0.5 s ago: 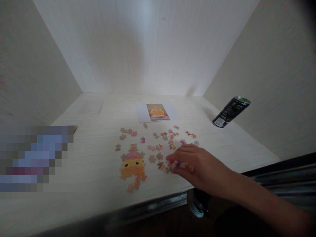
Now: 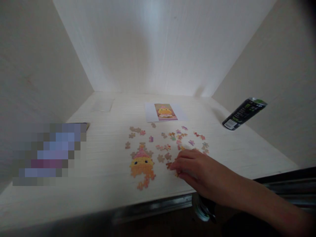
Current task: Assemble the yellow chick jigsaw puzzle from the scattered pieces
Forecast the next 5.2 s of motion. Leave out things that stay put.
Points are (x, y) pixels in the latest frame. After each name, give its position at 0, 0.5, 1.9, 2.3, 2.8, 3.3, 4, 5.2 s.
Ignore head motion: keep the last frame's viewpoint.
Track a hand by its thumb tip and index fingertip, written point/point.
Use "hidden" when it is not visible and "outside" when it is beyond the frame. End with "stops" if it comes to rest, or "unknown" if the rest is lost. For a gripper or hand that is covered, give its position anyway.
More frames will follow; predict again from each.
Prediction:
small orange jigsaw piece: (176, 171) (169, 173) (128, 162) (128, 163) hidden hidden hidden hidden
right hand: (181, 173)/(173, 177) (170, 175)/(167, 165) (148, 192)/(142, 174) (150, 193)/(144, 177) (157, 206)/(159, 199) unknown

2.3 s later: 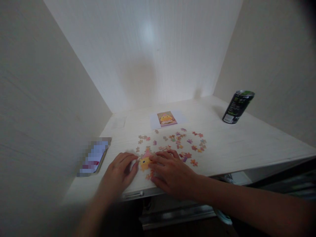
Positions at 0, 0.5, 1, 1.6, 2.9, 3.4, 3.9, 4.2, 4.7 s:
yellow-orange jigsaw piece: hidden hidden hidden hidden hidden (178, 146) (174, 150) (166, 173) (156, 193)
left hand: (137, 164)/(139, 160) (135, 161)/(136, 159) outside/(222, 185) outside/(297, 231) unknown
right hand: (153, 180)/(149, 169) (157, 187)/(161, 184) unknown

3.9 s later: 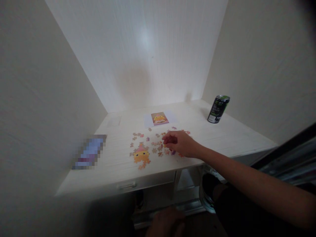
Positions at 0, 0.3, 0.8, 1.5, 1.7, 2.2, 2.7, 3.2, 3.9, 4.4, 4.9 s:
yellow-orange jigsaw piece: (164, 144) (156, 162) (146, 178) (133, 160) stops
right hand: (167, 147)/(164, 144) (158, 164)/(153, 156) (148, 179)/(144, 173) (146, 173)/(144, 166) (145, 173)/(143, 166) (146, 174)/(142, 165) (146, 173)/(143, 166) (146, 173)/(143, 165) (146, 173)/(144, 166) (146, 173)/(144, 166) (155, 148)/(151, 145)

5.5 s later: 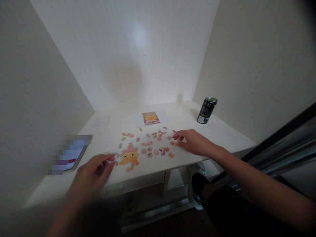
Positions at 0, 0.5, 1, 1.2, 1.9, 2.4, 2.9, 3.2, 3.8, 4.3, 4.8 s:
orange-pink jigsaw piece: (173, 143) (171, 142) (157, 145) (140, 155) (129, 157) hidden hidden hidden hidden hidden hidden
left hand: (114, 165)/(115, 157) (115, 165)/(115, 157) (113, 165)/(114, 159) (120, 170)/(124, 163) (113, 174)/(119, 169) (115, 171)/(121, 169) (115, 174)/(120, 169) (116, 172)/(121, 168) (117, 170)/(120, 167) stops
right hand: (179, 142)/(173, 140) (173, 143)/(170, 140) (159, 146)/(160, 139) (141, 156)/(143, 148) (129, 160)/(129, 158) (131, 170)/(128, 166) (131, 170)/(130, 167) (131, 170)/(129, 167) (129, 171)/(129, 169) (132, 170)/(130, 170) (140, 152)/(135, 152)

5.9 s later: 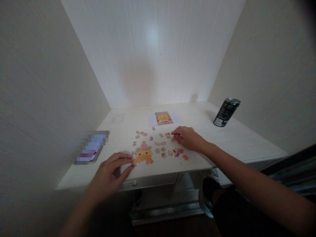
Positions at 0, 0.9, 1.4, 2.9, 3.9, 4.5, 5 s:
pale orange jigsaw piece: (173, 139) (175, 140) (177, 141) (153, 152) (153, 151) (155, 154) (156, 153)
right hand: (176, 137)/(172, 135) (179, 142)/(174, 140) (180, 143)/(177, 142) (156, 152)/(153, 153) (155, 154)/(152, 151) (159, 155)/(155, 157) (160, 156)/(155, 154)

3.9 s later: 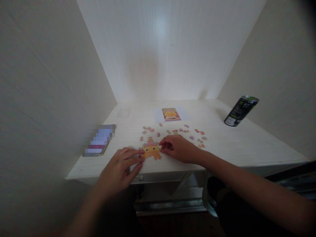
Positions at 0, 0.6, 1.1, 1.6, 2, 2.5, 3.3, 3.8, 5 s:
pale orange jigsaw piece: (160, 147) (163, 150) (164, 149) (162, 152) (162, 152) (162, 153) (161, 155) (161, 154) hidden
left hand: (141, 165)/(147, 160) (140, 165)/(145, 155) (140, 165)/(145, 155) (140, 165)/(145, 156) (140, 166)/(145, 157) (140, 165)/(145, 158) (141, 165)/(146, 159) (140, 166)/(145, 159) (156, 175)/(159, 163)
right hand: (163, 151)/(160, 147) (167, 152)/(163, 153) (168, 152)/(162, 150) (165, 155)/(161, 153) (166, 153)/(160, 152) (167, 153)/(162, 154) (165, 155)/(161, 158) (164, 155)/(160, 156) (165, 158)/(157, 156)

